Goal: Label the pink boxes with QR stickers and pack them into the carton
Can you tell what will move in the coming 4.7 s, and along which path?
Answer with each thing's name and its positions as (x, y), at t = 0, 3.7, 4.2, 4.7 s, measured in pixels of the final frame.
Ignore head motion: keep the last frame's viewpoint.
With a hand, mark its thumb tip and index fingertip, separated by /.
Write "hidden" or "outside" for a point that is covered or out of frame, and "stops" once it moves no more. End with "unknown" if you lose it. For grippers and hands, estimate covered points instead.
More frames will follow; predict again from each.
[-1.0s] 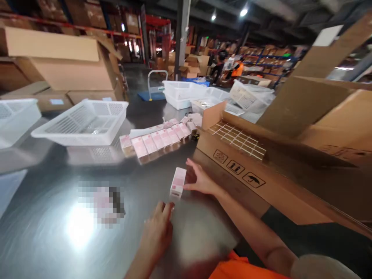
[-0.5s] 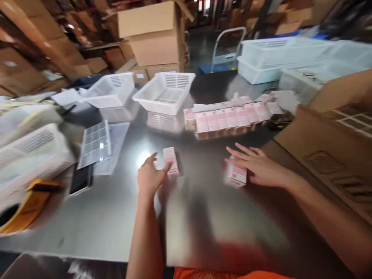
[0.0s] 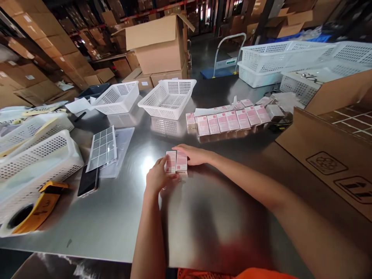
small pink box: (171, 161) (162, 164) stops
small pink box: (182, 160) (173, 164) stops
small pink box: hidden hidden (228, 183) (221, 188)
clear plastic wrapper: hidden hidden (225, 184) (216, 201)
left hand: (174, 173)/(166, 155) (99, 184)/(83, 183) (191, 188)/(182, 169) (215, 173)/(214, 177)

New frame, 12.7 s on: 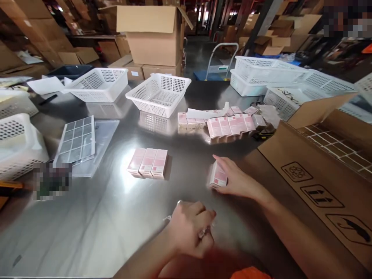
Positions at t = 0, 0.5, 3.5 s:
small pink box: (219, 174) (169, 164) (172, 164)
clear plastic wrapper: (192, 225) (185, 220) hidden
left hand: (205, 231)/(216, 219) (205, 234)/(215, 223) (211, 234)/(205, 236)
right hand: (216, 187)/(212, 156) (161, 178)/(163, 146) (221, 157)/(216, 155)

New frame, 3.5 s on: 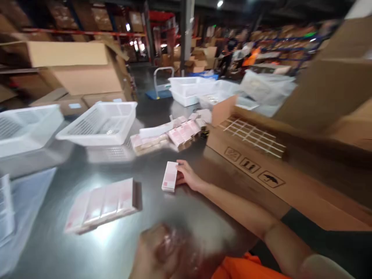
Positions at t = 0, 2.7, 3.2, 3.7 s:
small pink box: (170, 176) (145, 188) stops
clear plastic wrapper: hidden (175, 211) (166, 222) (158, 233)
right hand: (175, 166)/(174, 165) (184, 209)/(178, 203) (206, 224)/(208, 221) (193, 201)/(197, 198)

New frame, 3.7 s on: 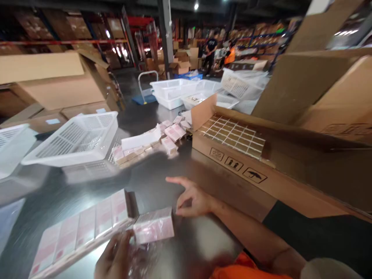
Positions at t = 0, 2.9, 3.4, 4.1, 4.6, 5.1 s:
small pink box: (154, 226) (132, 198) stops
small pink box: hidden (158, 203) (160, 214) (155, 215) (159, 216) (165, 210)
clear plastic wrapper: hidden (158, 204) (163, 215) (157, 215) (142, 222) (128, 235)
right hand: (177, 211)/(183, 206) (176, 205)/(163, 181) (170, 213)/(168, 210) (182, 211)/(182, 219) (183, 213)/(172, 207) (183, 209)/(180, 190)

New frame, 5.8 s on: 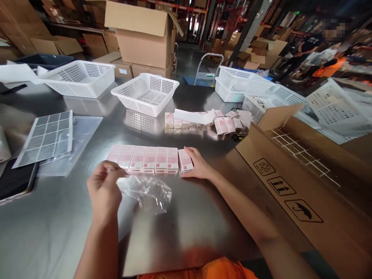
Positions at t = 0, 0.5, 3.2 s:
clear plastic wrapper: (146, 193) (163, 206) hidden
left hand: (125, 170)/(115, 176) (151, 178)/(143, 185) unknown
right hand: (183, 178)/(183, 148) (176, 175)/(180, 148) (216, 201)/(203, 177)

